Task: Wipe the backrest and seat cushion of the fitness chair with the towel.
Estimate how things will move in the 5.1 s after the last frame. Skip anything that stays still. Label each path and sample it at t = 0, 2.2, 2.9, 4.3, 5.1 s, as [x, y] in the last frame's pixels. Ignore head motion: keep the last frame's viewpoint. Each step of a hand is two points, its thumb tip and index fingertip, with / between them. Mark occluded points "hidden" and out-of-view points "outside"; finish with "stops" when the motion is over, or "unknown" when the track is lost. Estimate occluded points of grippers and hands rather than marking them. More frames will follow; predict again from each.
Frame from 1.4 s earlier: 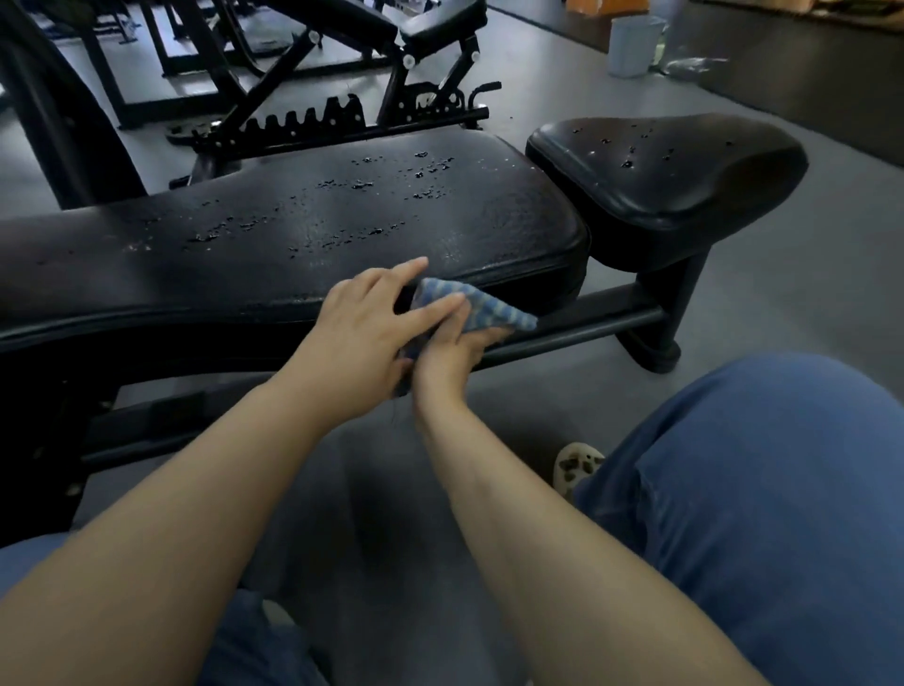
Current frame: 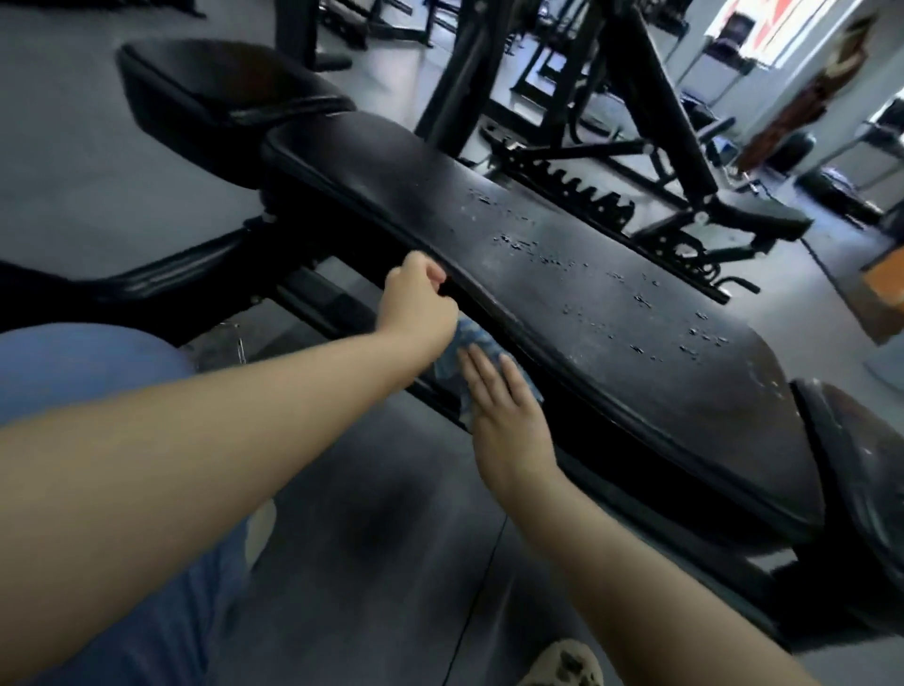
blue wavy-striped towel: [480, 361] [261, 133] [469, 247] [781, 470] [803, 486]
left hand: [439, 298]/[447, 277] [288, 147]/[257, 160] [505, 273]/[508, 244] [829, 536]/[843, 488] [839, 531]/[837, 484]
right hand: [460, 417]/[450, 359] [418, 218]/[412, 221] [590, 322]/[573, 316] outside/[884, 518] outside/[883, 513]

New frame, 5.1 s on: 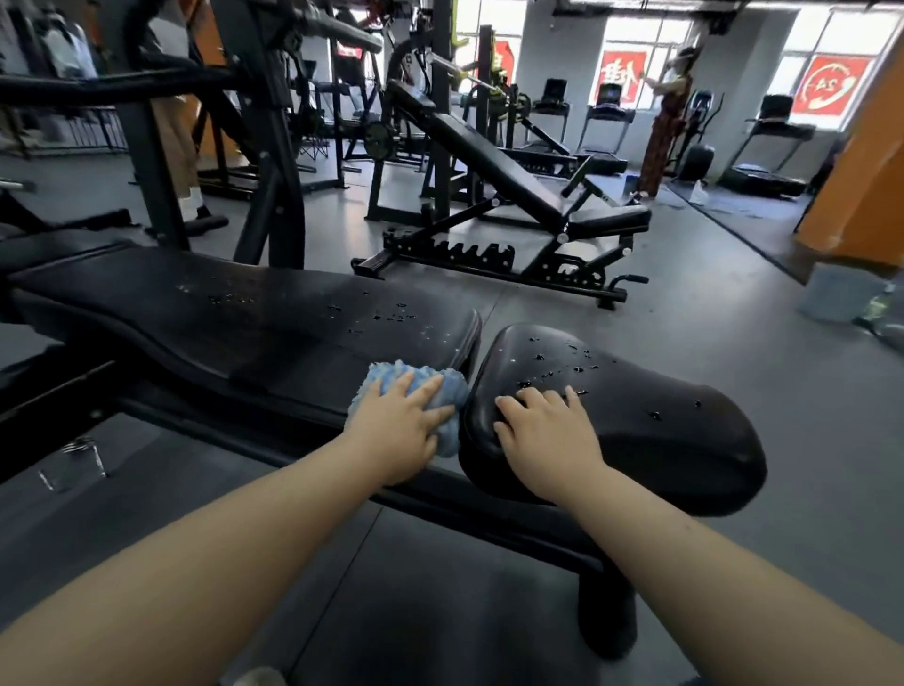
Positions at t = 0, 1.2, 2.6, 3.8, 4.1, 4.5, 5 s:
blue wavy-striped towel: [410, 400] [428, 387] [520, 343] [500, 371] [497, 410] [527, 444] [592, 423]
left hand: [442, 427]/[457, 392] [433, 443]/[449, 422] [534, 360]/[523, 336] [505, 372]/[497, 373] [517, 435]/[502, 395] [544, 490]/[559, 443] [640, 487]/[651, 416]
right hand: [495, 419]/[498, 404] [516, 405]/[496, 382] [545, 380]/[536, 357] [560, 395]/[536, 385] [576, 410]/[547, 396] [620, 421]/[586, 407] [664, 423]/[637, 392]

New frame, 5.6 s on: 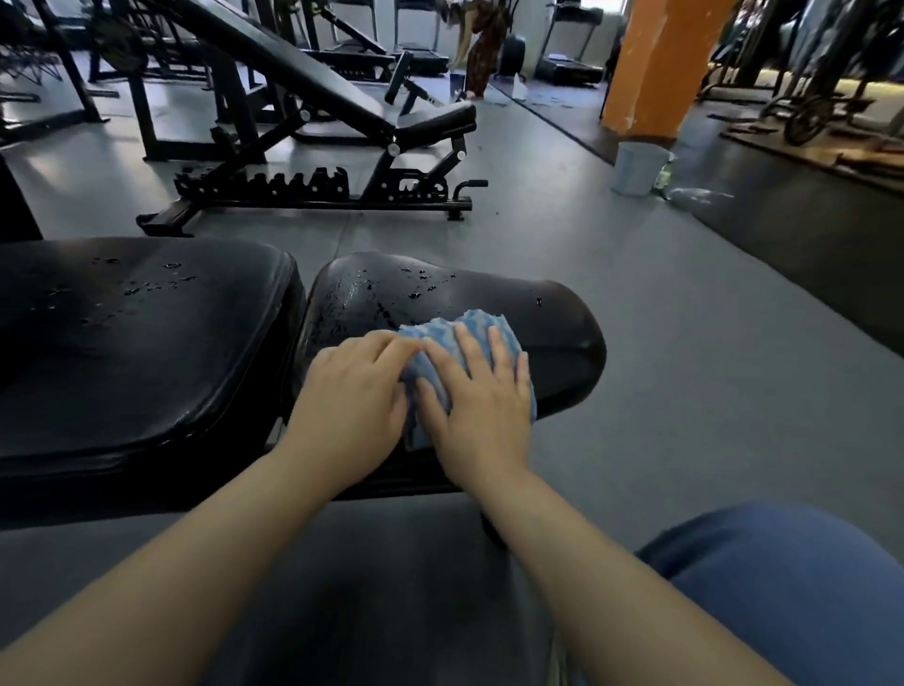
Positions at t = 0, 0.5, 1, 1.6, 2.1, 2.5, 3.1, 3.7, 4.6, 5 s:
blue wavy-striped towel: [466, 365] [521, 365] [569, 322] [544, 297] [589, 334] [502, 394] [489, 392] [427, 400] [314, 376] [299, 390]
left hand: [397, 388]/[411, 362] [419, 404]/[424, 389] [427, 409]/[424, 386] [442, 395]/[430, 378] [437, 407]/[430, 382] [397, 421]/[394, 391] [358, 449]/[382, 386] [278, 416]/[298, 356] [331, 385]/[291, 363] [309, 385]/[260, 372]
right hand: [420, 378]/[427, 351] [476, 373]/[508, 348] [583, 320]/[595, 303] [532, 293]/[555, 277] [585, 331]/[608, 329] [470, 383]/[534, 415] [447, 382]/[523, 395] [366, 437]/[412, 379] [403, 414]/[369, 373] [407, 427]/[377, 383]

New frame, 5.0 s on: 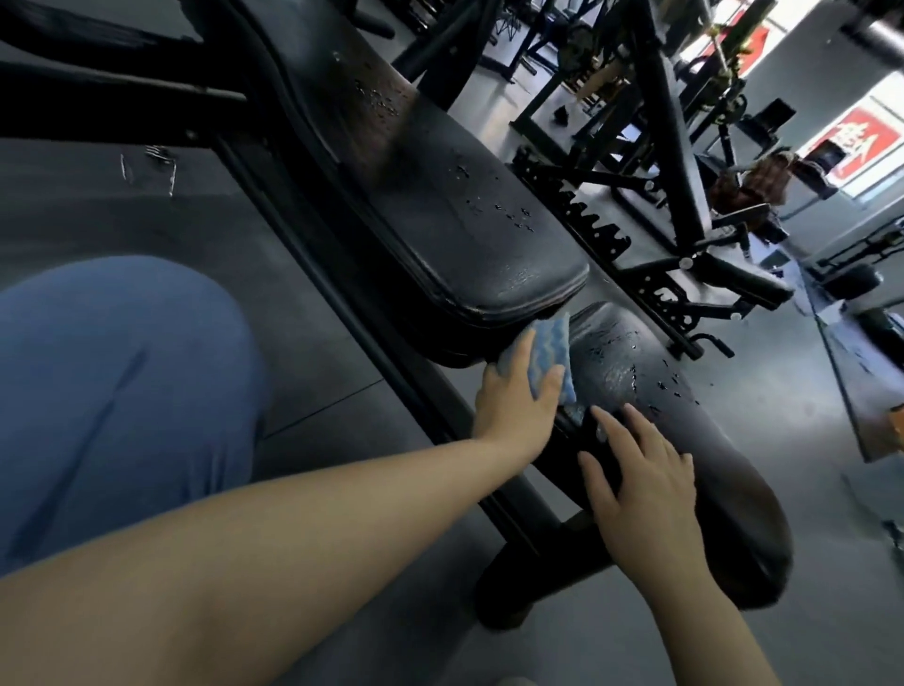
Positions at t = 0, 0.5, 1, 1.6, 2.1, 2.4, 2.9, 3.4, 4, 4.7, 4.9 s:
blue wavy-striped towel: [544, 361] [534, 397] [540, 382] [566, 441] [725, 584] [711, 556] [623, 448] [675, 485] [794, 595] [746, 562] [789, 527]
left hand: [559, 365]/[531, 325] [591, 437]/[557, 371] [595, 402]/[548, 351] [614, 444]/[558, 409] [777, 574]/[722, 548] [770, 546]/[701, 519] [676, 438]/[632, 394] [705, 485]/[680, 442] [780, 534]/[804, 577] [746, 523]/[729, 519] [776, 487]/[759, 468]
right hand: [583, 461]/[592, 411] [621, 486]/[606, 425] [636, 434]/[609, 406] [684, 479]/[648, 437] [798, 562]/[751, 532] [788, 552]/[742, 527] [727, 457]/[691, 436] [735, 473]/[702, 447] [763, 496]/[746, 495] [781, 480]/[773, 489] [770, 458]/[749, 457]

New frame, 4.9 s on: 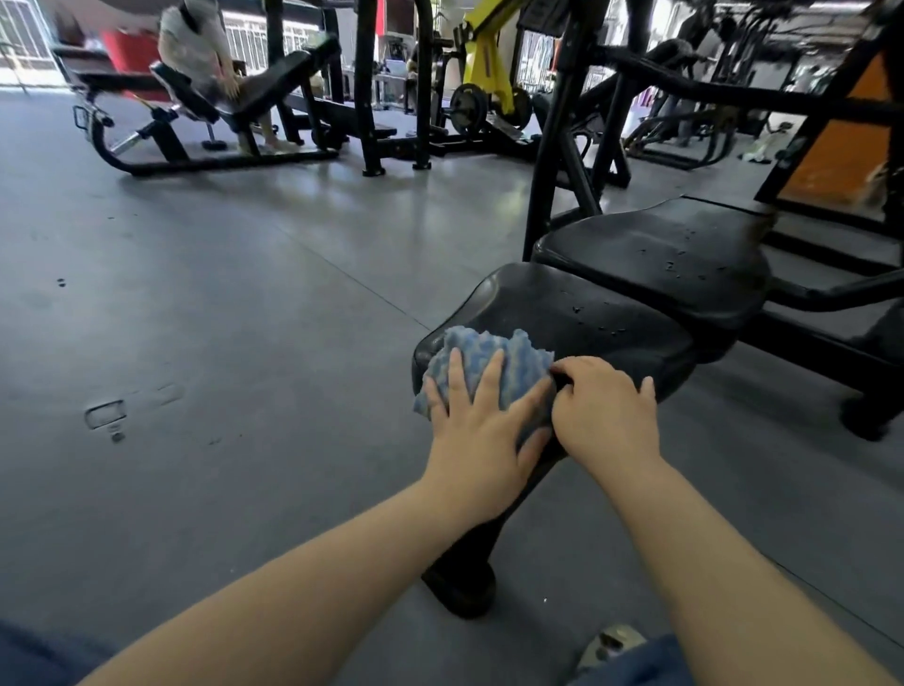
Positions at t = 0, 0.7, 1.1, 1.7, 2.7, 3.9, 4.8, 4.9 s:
blue wavy-striped towel: [484, 376] [471, 413] [476, 396] [551, 380] [624, 340] [627, 308] [646, 306] [678, 319]
left hand: [546, 426]/[545, 374] [548, 421]/[487, 376] [526, 458]/[520, 381] [586, 441]/[620, 385] [579, 360]/[578, 344] [641, 360]/[617, 323] [660, 364]/[641, 331] [655, 378]/[640, 338]
right hand: [568, 384]/[550, 359] [561, 394]/[539, 365] [566, 408]/[530, 376] [621, 426]/[616, 364] [603, 357]/[591, 326] [633, 325]/[607, 298] [659, 320]/[641, 294] [681, 338]/[668, 308]

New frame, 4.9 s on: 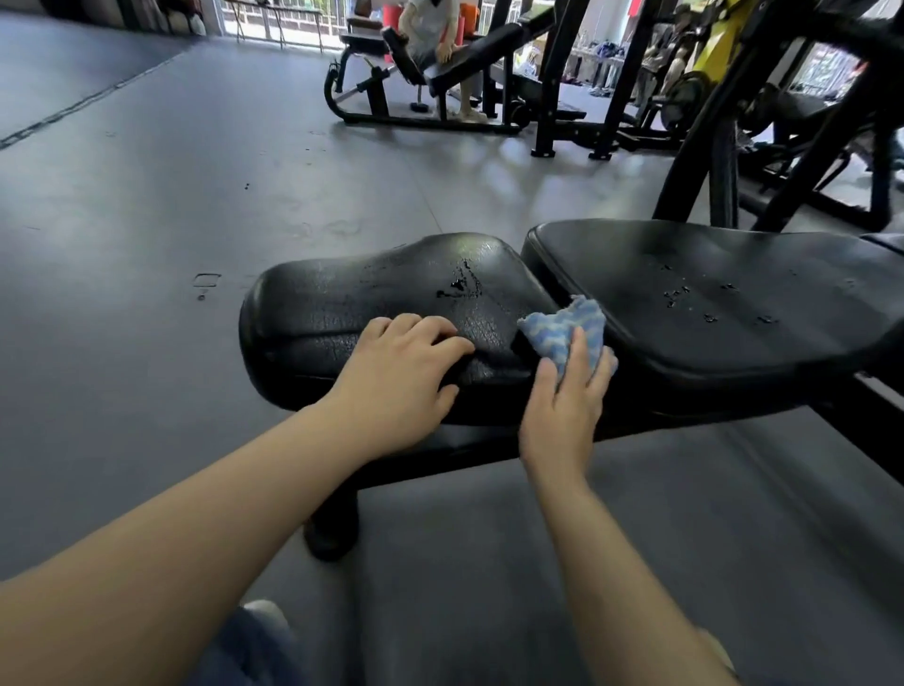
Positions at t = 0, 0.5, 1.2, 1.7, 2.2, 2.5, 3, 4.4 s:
blue wavy-striped towel: [568, 337] [529, 363] [263, 337] [250, 335] [342, 415] [423, 404] [482, 397] [327, 327]
left hand: [461, 381]/[479, 332] [331, 427]/[357, 368] [205, 382]/[199, 327] [294, 324]/[214, 312] [413, 398]/[330, 388] [474, 409]/[409, 371] [474, 438]/[517, 389] [344, 347]/[342, 291]
right hand: [546, 357]/[574, 323] [500, 403]/[507, 349] [277, 400]/[227, 334] [419, 390]/[425, 343] [492, 408]/[492, 355] [520, 420]/[512, 366] [596, 409]/[596, 362] [491, 407]/[500, 379]

